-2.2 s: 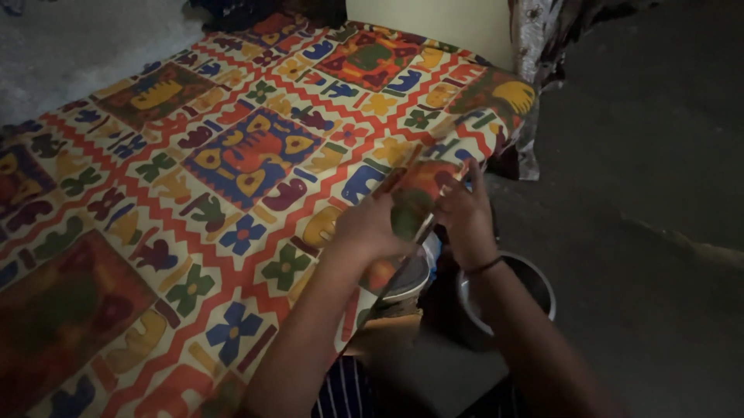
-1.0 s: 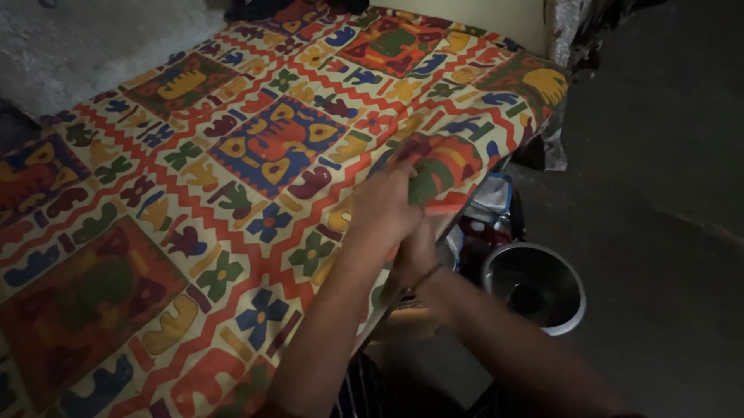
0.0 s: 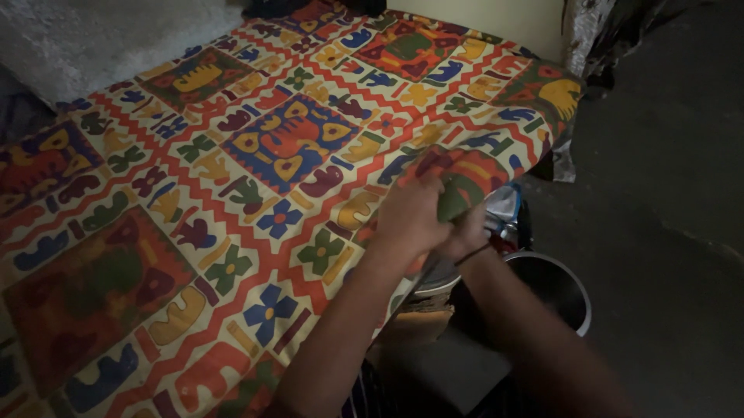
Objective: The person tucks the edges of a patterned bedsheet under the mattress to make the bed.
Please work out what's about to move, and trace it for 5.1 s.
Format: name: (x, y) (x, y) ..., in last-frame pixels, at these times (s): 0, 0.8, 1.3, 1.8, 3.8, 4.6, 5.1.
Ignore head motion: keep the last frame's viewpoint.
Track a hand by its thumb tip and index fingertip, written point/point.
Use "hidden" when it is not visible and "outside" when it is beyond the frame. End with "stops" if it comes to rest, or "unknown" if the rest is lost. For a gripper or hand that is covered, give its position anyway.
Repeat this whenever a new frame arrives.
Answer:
left hand: (444, 217)/(439, 194) (481, 213)/(462, 190) (508, 204)/(483, 174) (486, 172)/(471, 168) (484, 161)/(474, 159) (520, 196)/(496, 166) (428, 111)/(400, 105)
right hand: (473, 172)/(434, 167) (495, 174)/(468, 166) (484, 199)/(480, 190) (503, 182)/(496, 173) (473, 190)/(474, 167) (524, 168)/(510, 159) (429, 195)/(435, 167)

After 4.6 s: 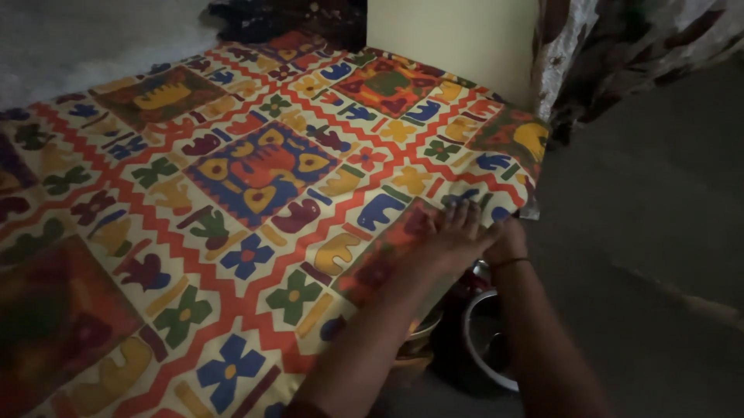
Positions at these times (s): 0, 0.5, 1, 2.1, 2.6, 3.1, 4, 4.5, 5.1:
colorful patterned bedsheet: (259, 188) (260, 188) (268, 190) (339, 161) (340, 156) (317, 168) (319, 168) (309, 173) (315, 170)
left hand: (500, 232)/(474, 200) (412, 144)/(382, 136) (406, 191)/(381, 186) (505, 165)/(477, 151) (514, 163)/(479, 146) (522, 157)/(499, 154) (529, 165)/(512, 130) (520, 141)/(509, 125) (520, 144)/(513, 126)
right hand: (499, 203)/(485, 194) (409, 229)/(416, 199) (400, 215)/(406, 184) (482, 167)/(481, 143) (485, 165)/(484, 139) (507, 156)/(527, 134) (566, 120)/(541, 117) (517, 168)/(511, 171) (502, 161)/(494, 157)

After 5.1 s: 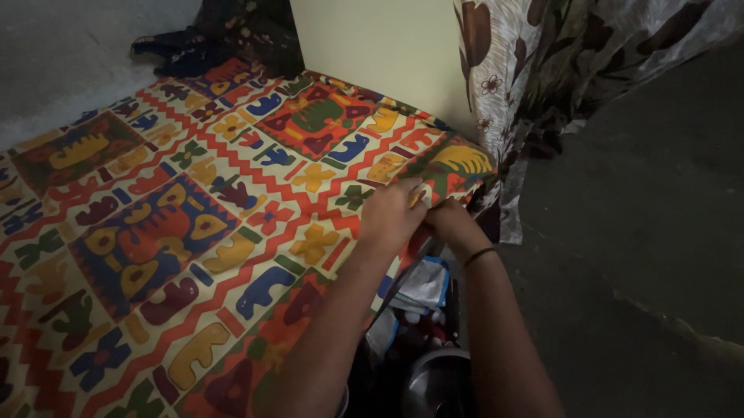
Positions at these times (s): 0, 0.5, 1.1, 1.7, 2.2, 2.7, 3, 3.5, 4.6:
left hand: (423, 203)/(418, 179) (435, 203)/(423, 181) (427, 202)/(421, 180) (438, 206)/(433, 188) (436, 212)/(431, 191) (474, 250)/(443, 250) (430, 212)/(433, 212) (403, 220)/(389, 192) (340, 223)/(319, 205)
right hand: (420, 214)/(414, 207) (432, 187)/(416, 179) (468, 237)/(478, 225) (457, 169)/(429, 166) (481, 178)/(471, 176) (490, 176)/(480, 172) (470, 198)/(479, 195) (417, 196)/(424, 181) (348, 226)/(346, 197)

